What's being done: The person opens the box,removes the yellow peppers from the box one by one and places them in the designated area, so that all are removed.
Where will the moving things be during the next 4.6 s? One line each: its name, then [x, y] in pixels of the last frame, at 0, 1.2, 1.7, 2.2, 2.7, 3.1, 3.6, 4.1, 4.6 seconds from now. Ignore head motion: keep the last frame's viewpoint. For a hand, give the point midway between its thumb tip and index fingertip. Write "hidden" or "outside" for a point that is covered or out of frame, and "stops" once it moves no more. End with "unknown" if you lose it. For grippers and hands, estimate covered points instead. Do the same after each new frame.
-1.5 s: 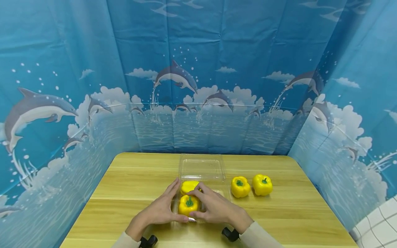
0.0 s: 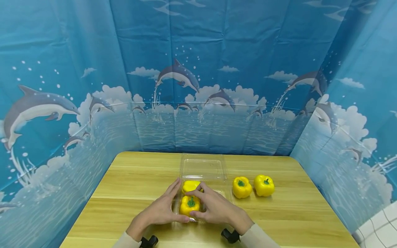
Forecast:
yellow bell pepper: [190, 205] [193, 207] [196, 207] [198, 206] [201, 205] [205, 204] [210, 202] [212, 201] [218, 201]
right hand: [194, 204] [194, 206] [197, 206] [200, 204] [204, 202] [209, 201] [214, 200] [216, 199] [220, 199]

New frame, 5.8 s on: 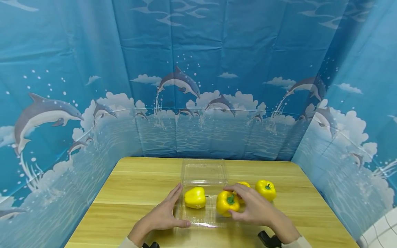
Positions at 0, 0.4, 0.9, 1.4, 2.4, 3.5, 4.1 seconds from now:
yellow bell pepper: [228, 204] [231, 203] [237, 201] [243, 201] [248, 204] [249, 211] [249, 211]
right hand: [231, 200] [235, 199] [241, 198] [247, 198] [253, 201] [253, 208] [252, 209]

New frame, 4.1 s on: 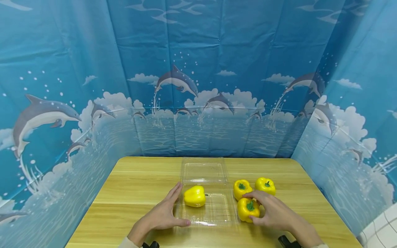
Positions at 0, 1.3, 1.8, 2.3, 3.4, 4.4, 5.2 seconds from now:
right hand: [251, 207] [250, 208] [250, 208] [251, 206] [248, 199] [239, 198] [233, 197]

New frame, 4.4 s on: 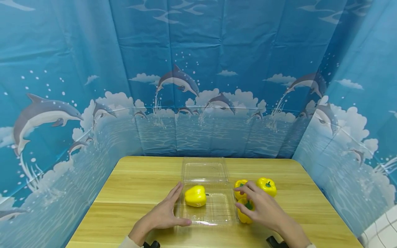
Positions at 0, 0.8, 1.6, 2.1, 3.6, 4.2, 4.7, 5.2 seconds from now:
right hand: [240, 198] [234, 197] [228, 195] [226, 194] [215, 192] [212, 193] [208, 193] [206, 194]

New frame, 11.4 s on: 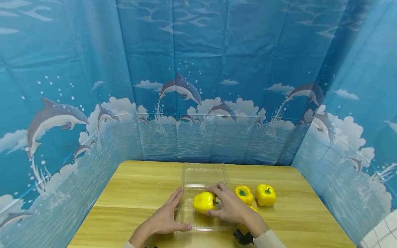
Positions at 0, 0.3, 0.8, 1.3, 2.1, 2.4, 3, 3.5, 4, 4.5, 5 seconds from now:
yellow bell pepper: [203, 203] [206, 203] [210, 203] [216, 203] [224, 202] [227, 201] [233, 199] [238, 197] [246, 196] [254, 194] [261, 192]
right hand: [210, 202] [212, 203] [216, 202] [222, 202] [230, 202] [234, 201] [239, 198] [245, 197] [254, 195] [260, 191] [266, 191]

